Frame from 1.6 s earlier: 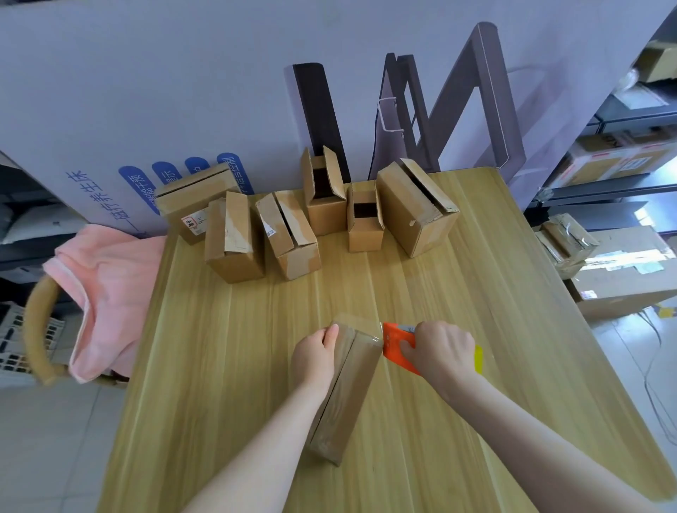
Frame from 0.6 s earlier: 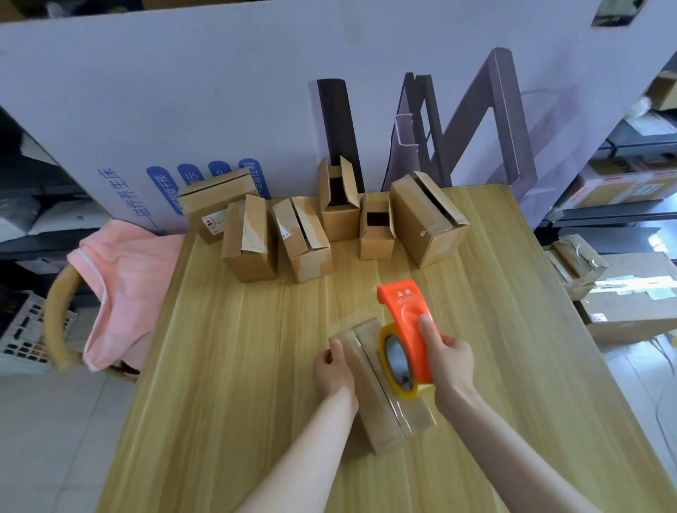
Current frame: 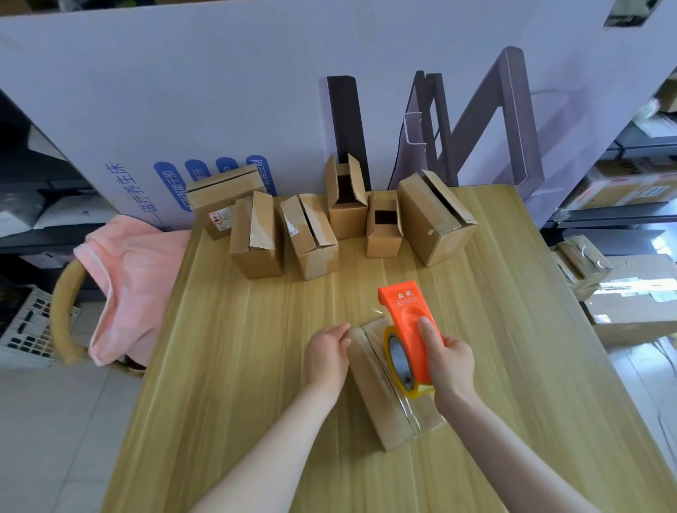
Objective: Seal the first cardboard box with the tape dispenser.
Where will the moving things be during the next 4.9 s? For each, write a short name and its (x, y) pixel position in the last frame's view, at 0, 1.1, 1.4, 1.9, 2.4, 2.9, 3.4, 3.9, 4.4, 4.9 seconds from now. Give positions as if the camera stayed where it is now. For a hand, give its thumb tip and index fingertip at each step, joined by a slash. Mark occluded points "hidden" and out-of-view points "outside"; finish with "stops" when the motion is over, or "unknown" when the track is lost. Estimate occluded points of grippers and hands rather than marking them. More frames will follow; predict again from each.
orange tape dispenser: (408, 338) (411, 334) (416, 334) (418, 333) (420, 332) (416, 331) (417, 331) (418, 332) (415, 331) (493, 329)
oblong cardboard box: (391, 389) (396, 398) (403, 396) (397, 396) (398, 394) (397, 395) (399, 395) (401, 395) (394, 393) (429, 354)
left hand: (344, 338)/(346, 321) (344, 353)/(346, 332) (362, 342)/(369, 330) (359, 345)/(373, 310) (367, 341)/(377, 327) (363, 342)/(368, 343) (369, 341)/(363, 315) (368, 335)/(343, 311) (344, 342)/(329, 320) (405, 337)/(395, 329)
right hand: (423, 319)/(416, 348) (424, 314)/(419, 342) (431, 313)/(425, 340) (436, 312)/(427, 341) (437, 312)/(428, 339) (434, 309)/(424, 335) (436, 311)/(428, 340) (434, 311)/(425, 339) (433, 309)/(425, 339) (513, 312)/(501, 339)

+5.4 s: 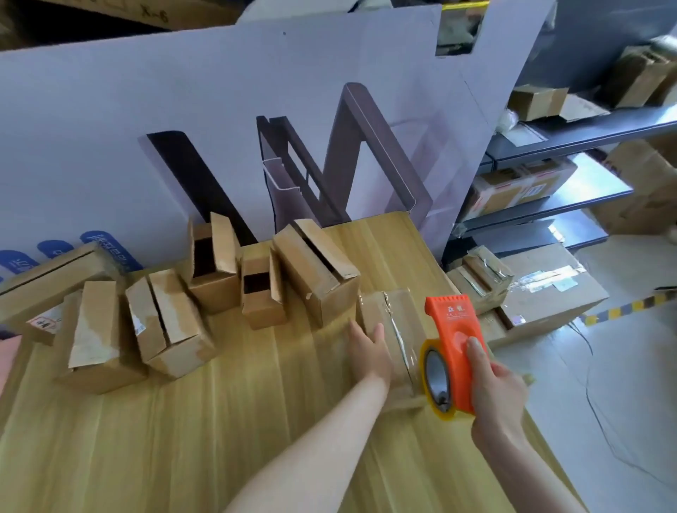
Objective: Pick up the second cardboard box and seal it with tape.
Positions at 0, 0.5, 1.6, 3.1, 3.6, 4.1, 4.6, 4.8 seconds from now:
orange tape dispenser: (453, 356) (429, 332) (430, 247) (228, 499) outside outside outside outside
oblong cardboard box: (392, 347) (394, 335) (360, 269) (316, 257) stops
oblong cardboard box with a corrugated flap edge: (315, 271) (315, 266) (312, 356) outside outside stops
left hand: (375, 325)/(357, 319) (350, 255)/(303, 235) (380, 307)/(373, 267) (162, 478)/(173, 480) (46, 496)/(125, 496) outside/(87, 508) (58, 505)/outside (64, 482)/(55, 506)
right hand: (472, 338)/(460, 369) (433, 325)/(435, 346) (445, 236)/(441, 263) (227, 482)/(249, 506) outside outside outside outside

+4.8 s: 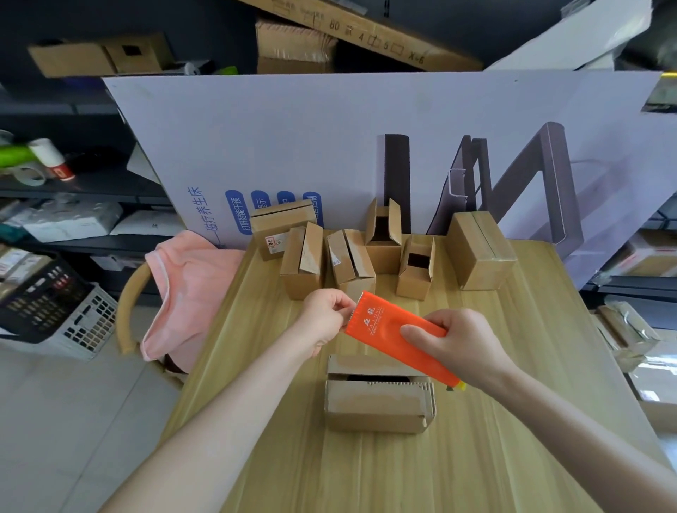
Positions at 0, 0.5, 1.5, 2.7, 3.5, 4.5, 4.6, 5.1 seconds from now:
orange tape dispenser: (402, 338) (449, 372) (433, 379) (436, 384) (443, 390) (465, 390) (465, 388) (465, 405)
left hand: (355, 307)/(357, 314) (282, 346)/(287, 349) (308, 375)/(308, 383) (335, 370)/(327, 366) (379, 354)/(375, 366) (381, 352)/(375, 366) (381, 352)/(376, 367) (394, 363)/(380, 367)
right hand: (400, 327)/(414, 341) (434, 356)/(459, 369) (416, 367)/(440, 363) (415, 367)/(442, 368) (436, 378)/(461, 391) (453, 376)/(476, 379) (449, 371)/(469, 373) (455, 386)/(478, 402)

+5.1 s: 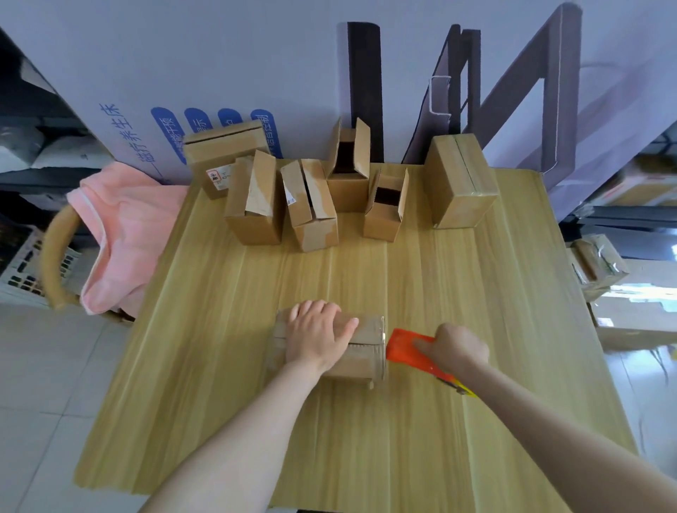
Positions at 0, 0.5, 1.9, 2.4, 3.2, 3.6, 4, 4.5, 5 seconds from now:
orange tape dispenser: (425, 358) (435, 348) (464, 402) (451, 412) (429, 381) (421, 356) (436, 339) (409, 351) (412, 349)
oblong cardboard box with a corrugated flap edge: (330, 347) (332, 374) (328, 381) (328, 381) (329, 390) (345, 394) (384, 396) (383, 407) (386, 409)
left hand: (351, 318)/(338, 320) (348, 321)/(344, 310) (369, 286)/(371, 297) (357, 300)/(354, 306) (350, 318)/(345, 315) (345, 319)/(342, 327) (337, 332)/(341, 340) (337, 350)/(336, 331) (358, 344)/(369, 327)
right hand: (416, 339)/(439, 354) (449, 341)/(439, 344) (471, 391)/(479, 409) (454, 398)/(467, 420) (428, 366)/(453, 390) (420, 338)/(429, 349) (444, 319)/(460, 354) (424, 332)/(423, 369) (430, 330)/(421, 361)

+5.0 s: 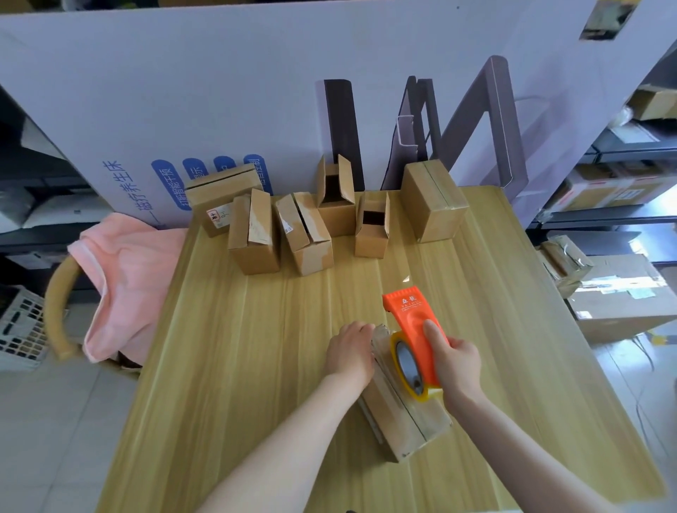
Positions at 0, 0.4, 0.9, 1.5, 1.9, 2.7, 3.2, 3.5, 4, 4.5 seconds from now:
orange tape dispenser: (415, 342) (417, 340) (418, 340) (413, 343) (413, 343) (412, 343) (422, 341) (450, 334) (414, 343) (388, 343)
oblong cardboard box with a corrugated flap edge: (400, 398) (396, 397) (395, 397) (395, 395) (395, 395) (395, 392) (400, 394) (397, 400) (333, 376) (328, 379)
left hand: (365, 348)/(374, 332) (367, 348)/(380, 336) (368, 349)/(373, 310) (343, 348)/(350, 366) (343, 356)/(348, 368) (345, 349)/(344, 342) (368, 337)/(374, 319) (394, 368)/(396, 352) (327, 321)/(321, 318) (347, 295)/(346, 302)
right hand: (428, 322)/(424, 352) (432, 320)/(428, 348) (434, 321)/(428, 351) (426, 324)/(424, 353) (426, 325)/(424, 354) (423, 323)/(426, 354) (436, 322)/(433, 353) (467, 317)/(459, 348) (422, 331)/(420, 352) (395, 336)/(402, 354)

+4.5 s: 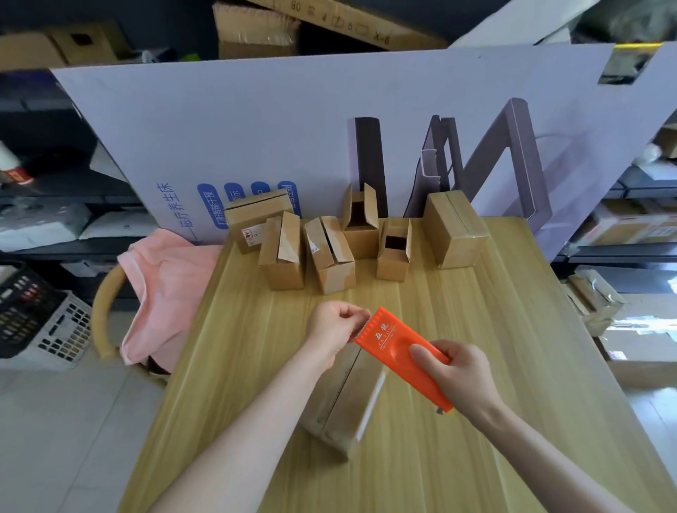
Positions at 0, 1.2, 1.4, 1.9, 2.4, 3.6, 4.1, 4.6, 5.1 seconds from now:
orange tape dispenser: (405, 358) (441, 365) (432, 366) (421, 357) (419, 343) (412, 362) (424, 361) stops
oblong cardboard box with a corrugated flap edge: (345, 398) (345, 398) (345, 398) (347, 400) (355, 395) (404, 410) (405, 413) (402, 414) (396, 415)
left hand: (368, 310)/(367, 318) (331, 323)/(330, 320) (336, 333)/(341, 330) (349, 333)/(335, 338) (349, 332)/(331, 336) (358, 368)/(367, 350) (359, 367)/(373, 349) (361, 364)/(378, 356) (385, 346)/(388, 340)
right hand: (412, 351)/(419, 370) (435, 352)/(454, 366) (428, 352)/(449, 364) (418, 344)/(441, 356) (414, 329)/(429, 337) (424, 345)/(423, 374) (441, 340)/(435, 370) stops

